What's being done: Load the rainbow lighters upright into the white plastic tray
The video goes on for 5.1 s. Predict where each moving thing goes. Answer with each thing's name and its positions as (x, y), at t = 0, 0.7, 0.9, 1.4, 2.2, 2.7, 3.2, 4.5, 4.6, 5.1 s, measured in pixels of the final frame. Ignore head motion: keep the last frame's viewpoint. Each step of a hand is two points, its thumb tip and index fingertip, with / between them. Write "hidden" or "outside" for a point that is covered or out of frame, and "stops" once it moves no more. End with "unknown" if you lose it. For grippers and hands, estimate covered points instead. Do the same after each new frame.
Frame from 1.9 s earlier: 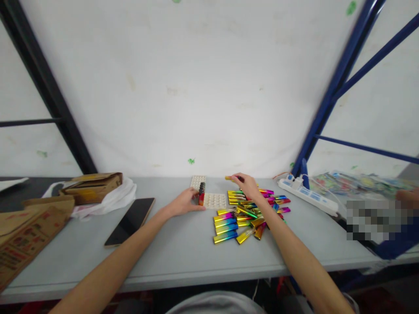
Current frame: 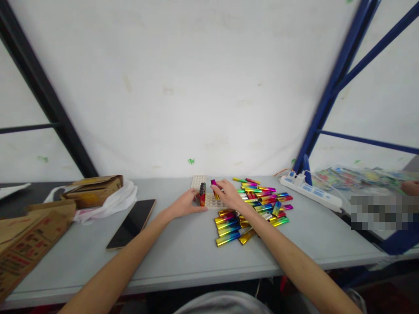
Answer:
green and gold lighter: (240, 181) (240, 181) (240, 181) (236, 175) (225, 180) (221, 185) (225, 190) (213, 194) (213, 192) (209, 189)
right hand: (212, 187)/(214, 192) (208, 190)/(209, 191) (208, 190)/(209, 191) (231, 177)/(230, 173) (223, 177)/(224, 179) (219, 179)/(218, 188) (218, 187)/(225, 195) (211, 190)/(215, 196) (211, 192)/(214, 196) (207, 194)/(213, 193)

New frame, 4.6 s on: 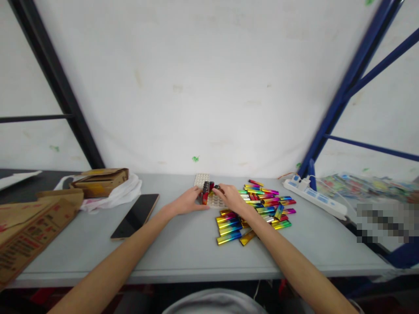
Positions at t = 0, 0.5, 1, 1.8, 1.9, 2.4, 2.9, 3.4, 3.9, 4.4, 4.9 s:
red and gold lighter: (255, 182) (255, 182) (254, 181) (236, 176) (233, 177) (230, 186) (229, 188) (225, 186) (213, 194) (211, 190) (211, 190)
right hand: (213, 190)/(216, 195) (209, 192)/(215, 192) (255, 181)/(253, 181) (233, 176)/(232, 175) (229, 176)/(229, 180) (222, 184)/(229, 192) (221, 185)/(229, 193) (218, 183)/(220, 190) (213, 190)/(215, 195) (222, 189)/(225, 191) (249, 187)/(248, 188)

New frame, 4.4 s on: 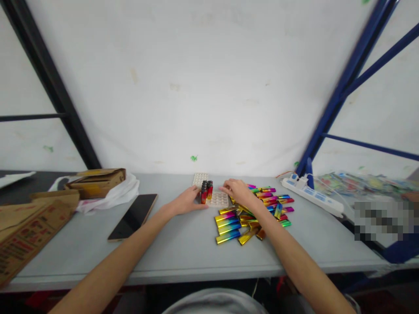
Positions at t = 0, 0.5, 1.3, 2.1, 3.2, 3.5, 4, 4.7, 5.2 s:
purple and gold lighter: hidden (248, 187) (234, 182) (230, 188) (214, 196) (212, 195) (209, 193) stops
blue and gold lighter: hidden hidden hidden hidden hidden hidden hidden (241, 178) (228, 182)
right hand: (221, 188)/(224, 190) (248, 187)/(247, 187) (231, 175)/(232, 184) (223, 187)/(228, 195) (215, 187)/(217, 196) (212, 194)/(214, 197) (219, 188)/(223, 192) (237, 177)/(238, 177) (224, 179)/(225, 188)

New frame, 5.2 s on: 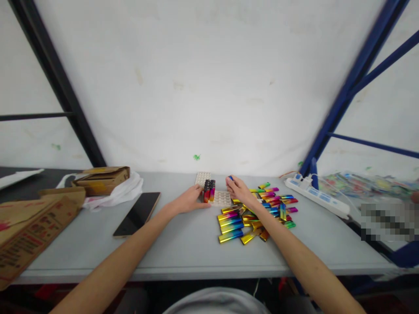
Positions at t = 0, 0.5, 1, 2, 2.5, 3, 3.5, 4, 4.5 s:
blue and gold lighter: (231, 181) (233, 186) (232, 186) (213, 195) stops
right hand: (227, 178)/(228, 187) (227, 184)/(231, 192) (225, 184)/(229, 192) (212, 199)/(216, 201) (239, 188)/(236, 185) (238, 181)/(236, 182) (234, 173)/(232, 182) (227, 182)/(233, 191) (225, 184)/(231, 193)

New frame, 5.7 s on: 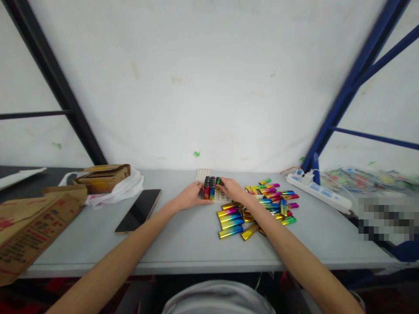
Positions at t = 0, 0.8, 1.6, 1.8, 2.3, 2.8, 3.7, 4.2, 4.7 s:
red and gold lighter: hidden (247, 188) (244, 176) (241, 174) (236, 179) (235, 181) (231, 182) (223, 186) (219, 187)
right hand: (217, 186)/(217, 187) (246, 190)/(246, 186) (240, 174)/(240, 173) (238, 171)/(237, 171) (233, 172)/(233, 181) (226, 177)/(234, 188) (224, 178)/(230, 187) (222, 180)/(226, 187) (217, 187)/(221, 187)

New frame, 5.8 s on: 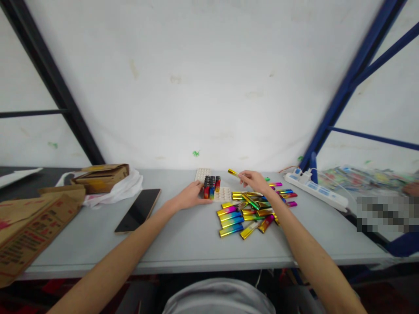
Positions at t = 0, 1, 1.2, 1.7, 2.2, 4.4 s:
silver and gold lighter: (236, 174) (232, 179) (233, 181) (232, 182) (231, 181) (218, 188)
right hand: (238, 176)/(238, 179) (228, 173)/(229, 184) (227, 179)/(234, 188) (225, 179)/(232, 189) (224, 178)/(231, 187) (256, 179)/(258, 180)

